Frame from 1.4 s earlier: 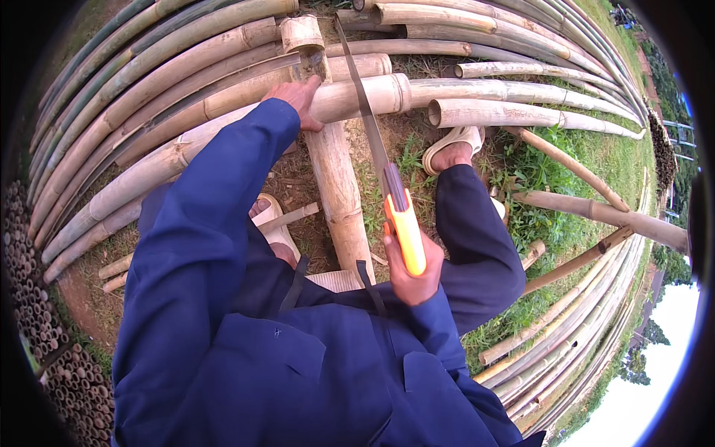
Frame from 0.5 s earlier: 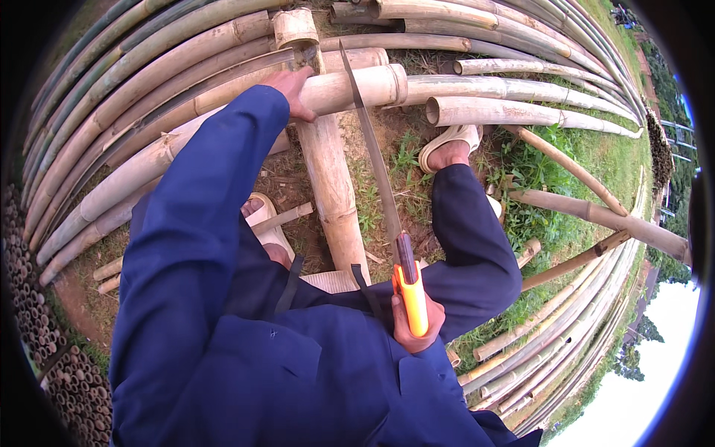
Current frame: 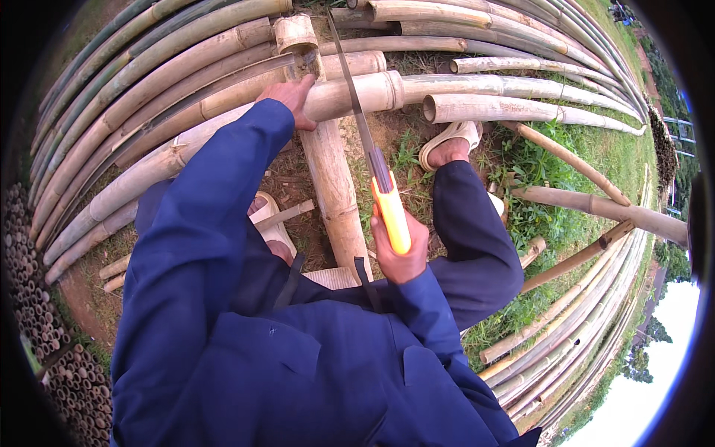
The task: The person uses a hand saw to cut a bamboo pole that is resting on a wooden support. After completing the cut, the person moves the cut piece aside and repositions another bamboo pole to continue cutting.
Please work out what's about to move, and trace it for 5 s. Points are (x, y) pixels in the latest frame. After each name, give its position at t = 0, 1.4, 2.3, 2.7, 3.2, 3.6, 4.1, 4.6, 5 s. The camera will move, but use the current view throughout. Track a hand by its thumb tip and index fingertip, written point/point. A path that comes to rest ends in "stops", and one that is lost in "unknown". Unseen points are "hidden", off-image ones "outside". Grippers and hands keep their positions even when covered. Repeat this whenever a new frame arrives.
hand saw with yellow-orange handle: (377, 165) (392, 218) (388, 228) (366, 142) (368, 142) (368, 129) (369, 128) (373, 134) (386, 208)
left hand: (311, 122)/(309, 83) (314, 136)/(307, 102) (310, 133)/(307, 96) (310, 135)/(308, 97) (309, 133)/(305, 97) (317, 133)/(311, 96) (317, 133)/(311, 97) (318, 125)/(314, 91) (317, 128)/(308, 94)
right hand: (374, 219)/(379, 218) (391, 279)/(397, 256) (383, 289)/(391, 265) (361, 204)/(367, 201) (366, 201)/(372, 199) (363, 187)/(368, 188) (363, 185)/(368, 184) (368, 188)/(372, 189) (382, 263)/(388, 247)

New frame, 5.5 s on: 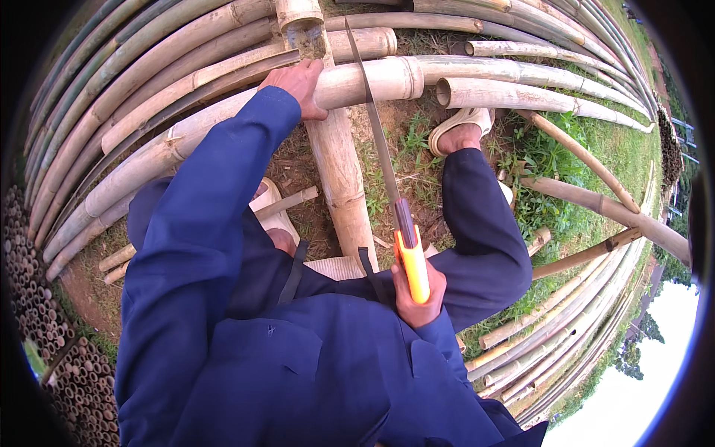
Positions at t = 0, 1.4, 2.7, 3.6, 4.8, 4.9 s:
hand saw with yellow-orange handle: (399, 206) (386, 157) (375, 145) (380, 146) (417, 226) (399, 163)
long pale bamboo pole: (181, 139) (178, 138) (197, 147) (182, 152) (181, 145) (183, 143)
left hand: (319, 110)/(315, 71) (319, 110)/(313, 69) (319, 129)/(319, 82) (316, 129)/(318, 89) (319, 117)/(320, 74) (320, 120)/(320, 77)
right hand: (394, 264)/(399, 246) (380, 222)/(386, 215) (370, 196)/(378, 189) (369, 210)/(377, 206) (414, 277)/(418, 271) (402, 228)/(407, 228)

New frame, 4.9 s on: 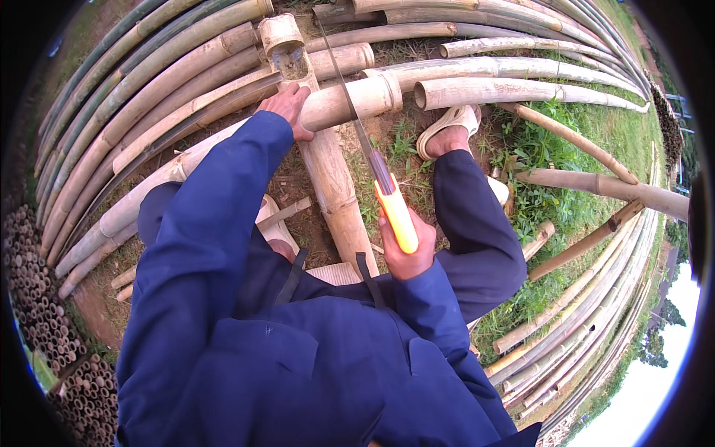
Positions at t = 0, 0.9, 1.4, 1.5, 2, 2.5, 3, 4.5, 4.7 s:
hand saw with yellow-orange handle: (377, 163) (395, 231) (362, 140) (365, 144) (390, 220) (357, 126) (390, 230) (359, 127) (359, 129)
right hand: (386, 225)/(391, 224) (395, 285)/(399, 272) (365, 194)/(368, 187) (365, 195)/(368, 188) (391, 277)/(394, 270) (357, 188)/(363, 180) (390, 286)/(394, 278) (364, 183)/(366, 177) (357, 186)/(362, 178)

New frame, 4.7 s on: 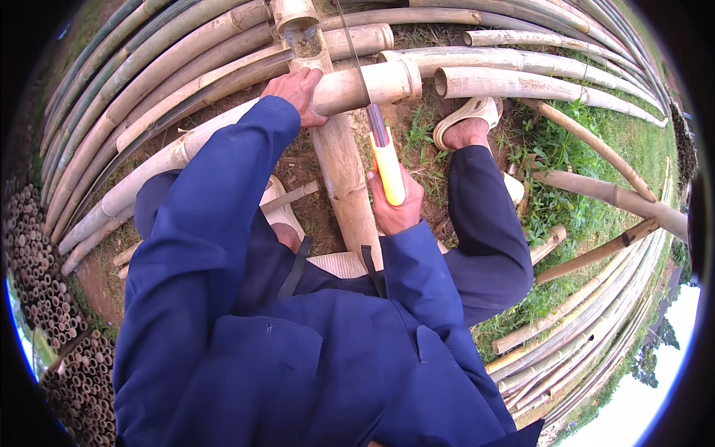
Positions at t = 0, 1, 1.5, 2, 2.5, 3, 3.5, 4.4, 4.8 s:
hand saw with yellow-orange handle: (374, 116) (376, 122) (395, 192) (379, 121) (390, 183) (387, 160) (386, 153) (374, 115) (406, 241)
right hand: (369, 176)/(374, 168) (376, 176)/(379, 166) (389, 252)/(394, 242) (384, 185)/(386, 179) (386, 240)/(391, 234) (393, 225)/(395, 221) (383, 216)/(388, 210) (371, 170)/(376, 167) (402, 294)/(406, 289)

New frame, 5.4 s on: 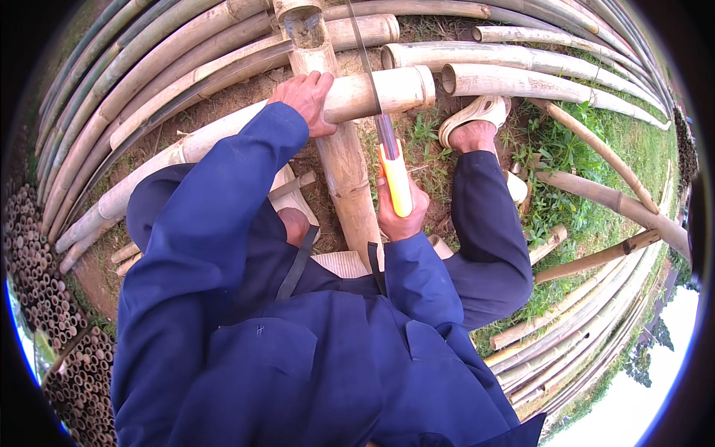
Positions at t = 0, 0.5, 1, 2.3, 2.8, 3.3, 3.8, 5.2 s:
hand saw with yellow-orange handle: (384, 127) (407, 239) (385, 127) (398, 166) (408, 208) (387, 123) (387, 94) (443, 224)
long pale bamboo pole: (192, 148) (188, 145) (192, 147) (181, 132) (179, 128) (177, 133) (179, 132) (148, 154)
left hand: (327, 123)/(323, 86) (327, 122)/(325, 83) (329, 128)/(327, 91) (325, 99)/(317, 60) (325, 94)/(315, 57) (327, 95)/(314, 59) (329, 94)/(318, 56) (321, 89)/(315, 46)
right hand: (379, 175)/(383, 173) (398, 286)/(404, 282) (382, 181)/(386, 180) (399, 224)/(402, 216) (401, 256)/(405, 249) (388, 187)/(391, 183) (386, 152)/(389, 155) (436, 294)/(438, 279)

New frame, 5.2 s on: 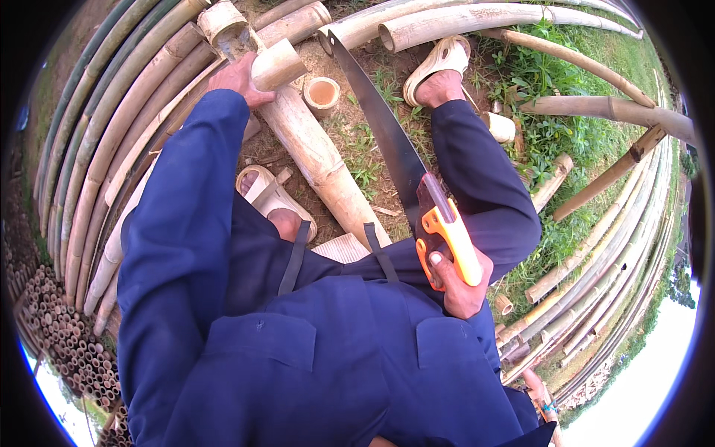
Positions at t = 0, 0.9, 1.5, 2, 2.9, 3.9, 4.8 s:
hand saw with yellow-orange handle: (416, 179) (388, 164) (420, 150) stops
long pale bamboo pole: (136, 201) (136, 197) (119, 212) (121, 170) (206, 126) (157, 204) (166, 209)
short bamboo end piece: (322, 96) (322, 96) (318, 98) (405, 111) (500, 221) hidden hidden
left hand: (271, 93)/(254, 58) (270, 91)/(260, 58) (273, 94)/(261, 63) (253, 75)/(238, 36) (198, 83)/(175, 54) (186, 268)/(186, 263) (138, 222)/(151, 209)
right hand: (435, 257)/(435, 240) (378, 204)/(377, 196) (329, 116)/(318, 80) (415, 138)/(425, 90) (504, 218)/(526, 220) (314, 93)/(275, 55) (416, 76)/(386, 29)

